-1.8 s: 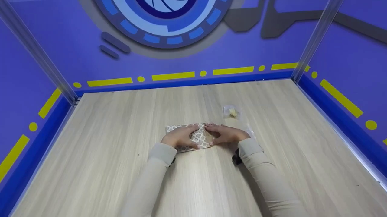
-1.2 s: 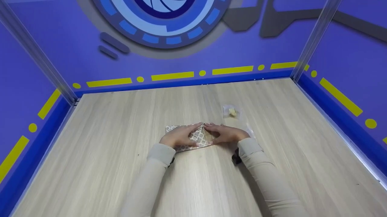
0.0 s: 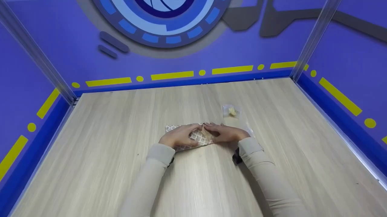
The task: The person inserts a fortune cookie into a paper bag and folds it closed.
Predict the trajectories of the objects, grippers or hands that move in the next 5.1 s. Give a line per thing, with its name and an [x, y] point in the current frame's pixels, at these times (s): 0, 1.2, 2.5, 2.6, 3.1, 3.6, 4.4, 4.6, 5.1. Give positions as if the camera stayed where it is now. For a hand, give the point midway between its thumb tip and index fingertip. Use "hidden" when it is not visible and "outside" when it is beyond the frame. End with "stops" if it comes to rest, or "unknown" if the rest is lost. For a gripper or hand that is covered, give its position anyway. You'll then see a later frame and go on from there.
right hand: [210, 135] [208, 134] [219, 128] [220, 127] [230, 125] [239, 125] [247, 128] stops

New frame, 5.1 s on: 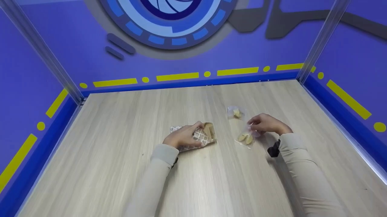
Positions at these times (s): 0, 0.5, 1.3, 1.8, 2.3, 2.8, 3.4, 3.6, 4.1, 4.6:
fortune cookie in clear wrapper: [246, 138] [243, 134] [231, 124] [223, 124] [218, 126] [215, 127] [212, 130] [211, 130] stops
right hand: [251, 129] [251, 125] [243, 117] [235, 118] [229, 121] [227, 122] [224, 125] [221, 126] [215, 128] [211, 129]

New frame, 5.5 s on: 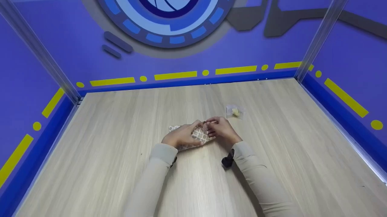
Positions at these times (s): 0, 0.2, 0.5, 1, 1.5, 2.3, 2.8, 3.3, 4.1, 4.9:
right hand: [209, 126] [211, 121] [211, 118] [206, 121] [204, 122] [215, 116] [226, 111] [235, 107] [242, 107] [241, 109]

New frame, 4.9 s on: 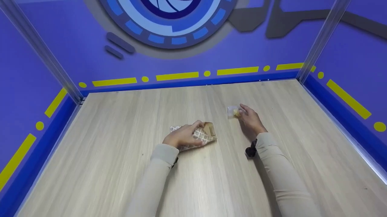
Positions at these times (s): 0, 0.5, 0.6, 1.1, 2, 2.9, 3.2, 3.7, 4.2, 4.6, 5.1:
fortune cookie in clear wrapper: [236, 112] [235, 112] [235, 112] [234, 114] [233, 115] [234, 113] [235, 111] [231, 111] [227, 115] [224, 118] [220, 123]
right hand: [243, 110] [243, 112] [242, 112] [243, 116] [241, 118] [241, 112] [243, 110] [242, 110] [238, 113] [234, 115] [230, 119]

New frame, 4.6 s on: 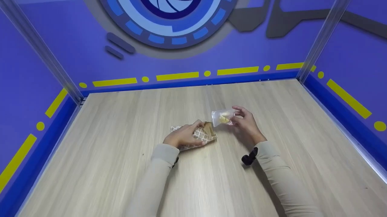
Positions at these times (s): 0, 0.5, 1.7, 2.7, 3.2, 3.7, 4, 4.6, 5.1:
fortune cookie in clear wrapper: [224, 118] [220, 123] [214, 129] [211, 130] stops
right hand: [234, 115] [230, 119] [222, 126] [218, 128] [216, 128] [216, 129] stops

